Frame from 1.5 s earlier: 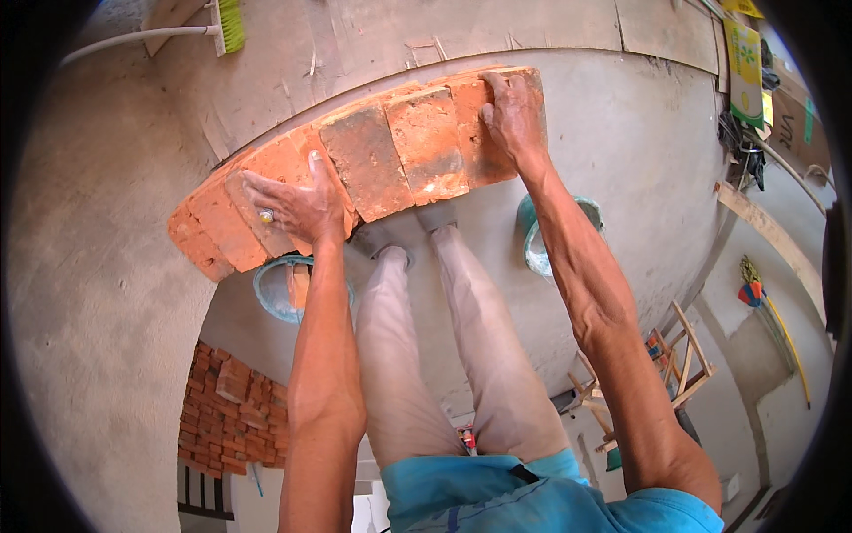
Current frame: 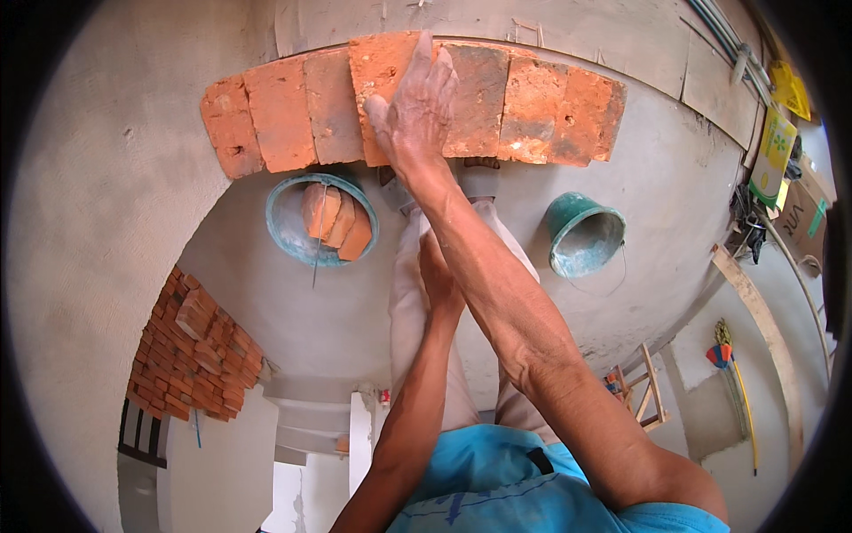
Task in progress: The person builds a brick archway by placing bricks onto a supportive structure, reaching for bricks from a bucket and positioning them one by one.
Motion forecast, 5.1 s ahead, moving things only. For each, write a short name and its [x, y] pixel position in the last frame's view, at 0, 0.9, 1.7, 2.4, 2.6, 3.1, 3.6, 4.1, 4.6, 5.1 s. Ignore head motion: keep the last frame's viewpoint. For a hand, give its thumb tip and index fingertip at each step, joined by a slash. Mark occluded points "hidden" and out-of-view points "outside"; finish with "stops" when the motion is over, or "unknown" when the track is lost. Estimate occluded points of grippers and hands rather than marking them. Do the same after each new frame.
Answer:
pitted orange clay brick: [386, 91] [389, 86] [571, 193] [613, 142] [608, 134] [599, 132] [593, 128] [605, 133] stops
left hand: [472, 246]/[440, 223] [426, 115]/[335, 103] [588, 237]/[547, 184] [519, 80]/[480, 39] [524, 77]/[479, 37] [529, 82]/[487, 40] [524, 84]/[491, 43] [518, 86]/[490, 45] [519, 88]/[493, 46] [522, 91]/[495, 48]
right hand: [382, 95]/[434, 37] [447, 278]/[441, 258] [593, 216]/[582, 190] [627, 156]/[621, 136] [624, 145]/[617, 124] [618, 134]/[620, 118] [615, 126]/[607, 109] [604, 80]/[590, 71] [605, 86]/[593, 80] [601, 86]/[591, 84]

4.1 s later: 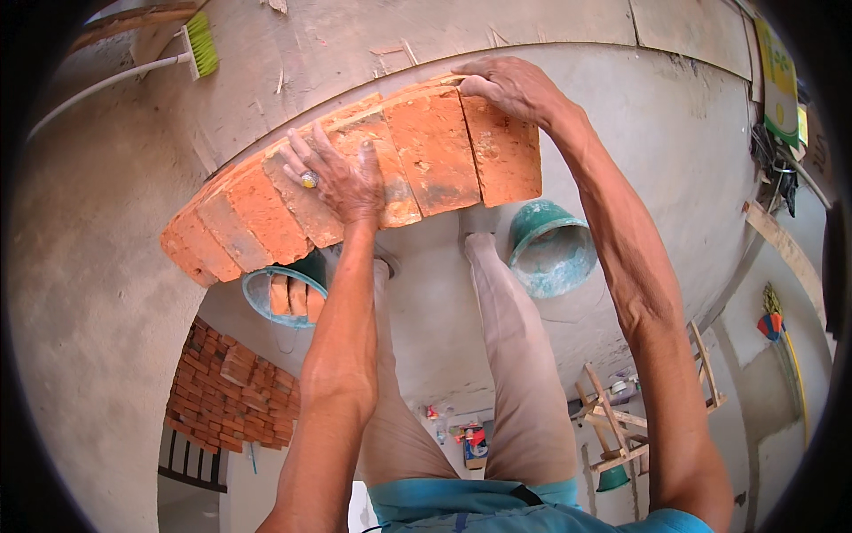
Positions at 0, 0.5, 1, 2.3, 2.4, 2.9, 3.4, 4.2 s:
right hand: [468, 80]/[465, 70] [479, 85]/[479, 77] [472, 88]/[475, 84] [531, 43]/[511, 44] [530, 44]/[510, 45] [521, 56]/[496, 58] [484, 70]/[467, 64] [387, 93]/[389, 94]

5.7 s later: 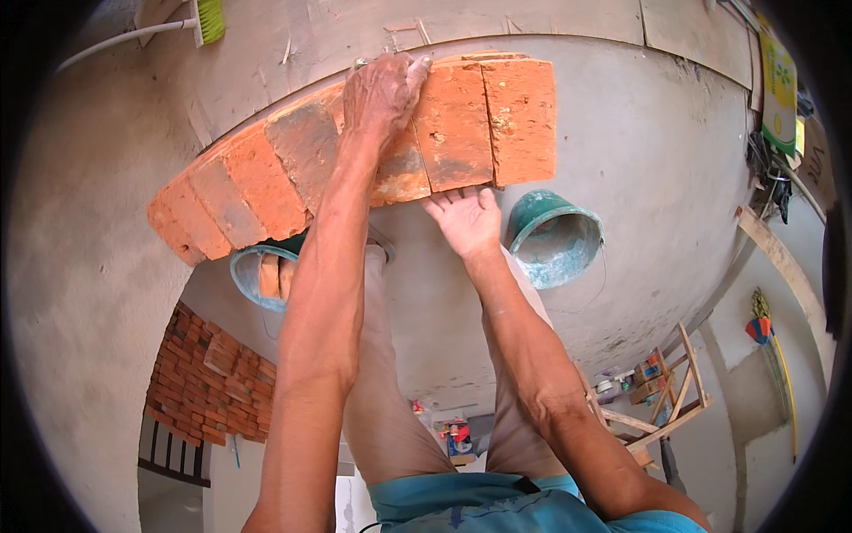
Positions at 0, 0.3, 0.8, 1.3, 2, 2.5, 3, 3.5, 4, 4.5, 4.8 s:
left hand: [430, 65]/[410, 72] [435, 59]/[414, 76] [433, 59]/[407, 81] [437, 60]/[412, 75] [439, 59]/[411, 83] [444, 59]/[417, 69] [453, 263]/[438, 234] [334, 245]/[369, 233] [321, 195]/[330, 158] [318, 206]/[333, 170] [298, 212]/[300, 176]
right hand: [484, 180]/[452, 166] [476, 169]/[447, 156] [478, 171]/[456, 157] [495, 182]/[469, 175] [561, 153]/[537, 129] [577, 135]/[573, 124] [509, 73]/[518, 47] [406, 85]/[401, 48] [332, 111]/[331, 80] [346, 125]/[321, 85] [397, 258]/[370, 224]

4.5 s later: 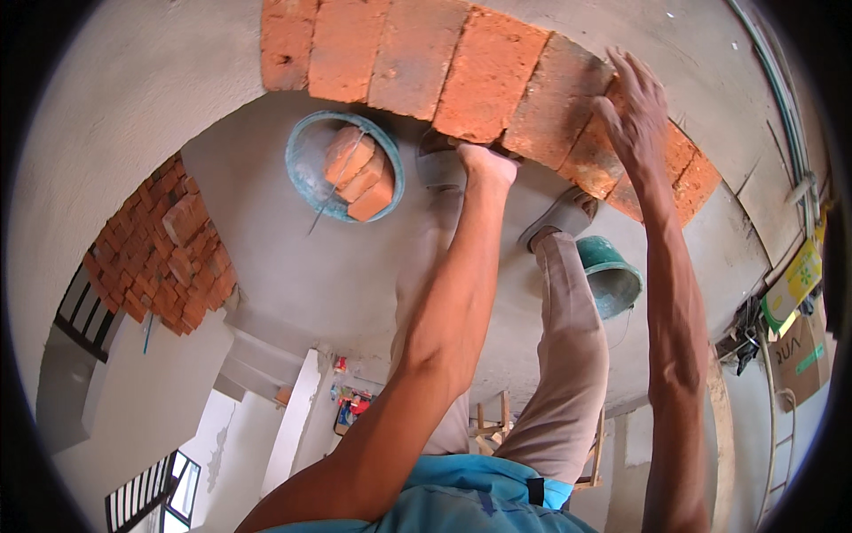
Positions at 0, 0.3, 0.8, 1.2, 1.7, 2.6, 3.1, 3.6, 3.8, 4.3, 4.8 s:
orange brick with dark mottled face: [346, 155] [346, 155] [346, 155] [357, 147] [350, 149] [339, 157] [277, 210] [277, 74] [314, 65] [341, 68] [325, 48]
left hand: [452, 126]/[484, 105] [419, 116]/[444, 85] [347, 154]/[338, 149] [355, 130]/[337, 149] [367, 138]/[339, 153] [341, 159]/[322, 164] [246, 239]/[248, 221] [275, 93]/[246, 117] [351, 86]/[265, 113] [439, 185]/[380, 173] [523, 232]/[525, 214]
right hand: [595, 97]/[610, 56] [554, 232]/[559, 187] [536, 272]/[531, 247] [522, 275]/[521, 260] [511, 277]/[504, 261] [510, 265]/[503, 251] [515, 262]/[507, 248] [515, 260]/[507, 244] [515, 261]/[507, 246] [517, 222]/[513, 182] [332, 90]/[328, 16]

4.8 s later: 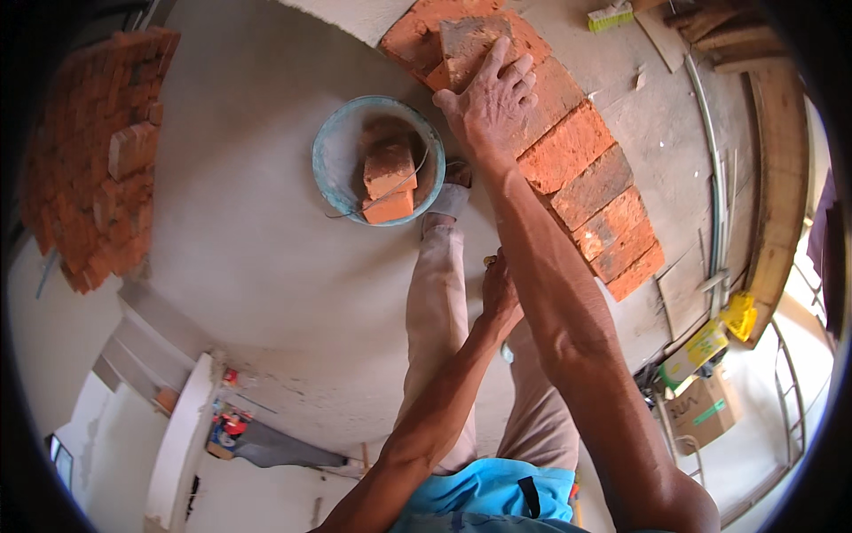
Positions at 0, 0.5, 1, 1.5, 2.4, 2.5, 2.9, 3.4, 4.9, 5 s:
orange brick with dark mottled face: [475, 56] [472, 67] [443, 48] [434, 45] [441, 57] stops
reddish-brown clay brick: [389, 168] [389, 168] [389, 168] [389, 168] [388, 180] [386, 174] [391, 168] [358, 191] [498, 22] [502, 22]
left hand: [528, 273]/[529, 259] [552, 252]/[533, 226] [554, 236]/[532, 214] [553, 227]/[531, 207] [599, 259]/[593, 240] [600, 257]/[594, 238] [604, 258]/[598, 239] [581, 255]/[573, 237] [576, 249]/[562, 228] [577, 249]/[563, 228]
right hand: [450, 91]/[508, 40] [467, 111]/[490, 40] [436, 82]/[441, 20] [434, 80]/[431, 16] [365, 185]/[383, 156] [369, 193]/[386, 154] [382, 189]/[399, 155] [386, 201]/[377, 165] [535, 59]/[530, 12] [546, 45]/[546, 10]

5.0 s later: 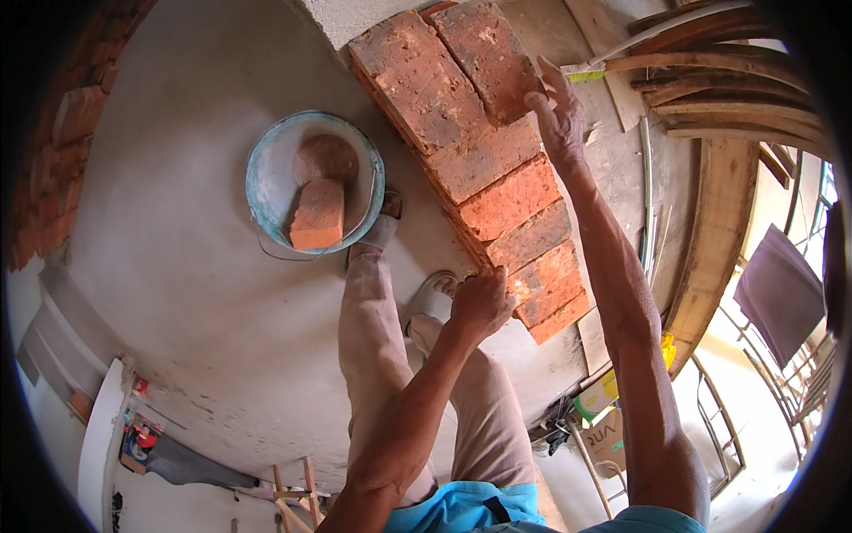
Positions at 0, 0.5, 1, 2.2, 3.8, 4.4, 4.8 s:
bright orange clay brick: [318, 215] [318, 215] [318, 215] [325, 203] [475, 300] [545, 179] [535, 154]
left hand: [510, 297]/[497, 274] [514, 297]/[502, 271] [503, 304]/[495, 280] [346, 220]/[300, 199] [484, 367]/[429, 306] [457, 353]/[430, 318] [459, 348]/[433, 317]
right hand: [524, 93]/[534, 58] [535, 70]/[526, 61] [522, 61]/[517, 50] [412, 345]/[407, 335] [482, 327]/[483, 263] [520, 207]/[557, 154] [512, 176]/[543, 126]

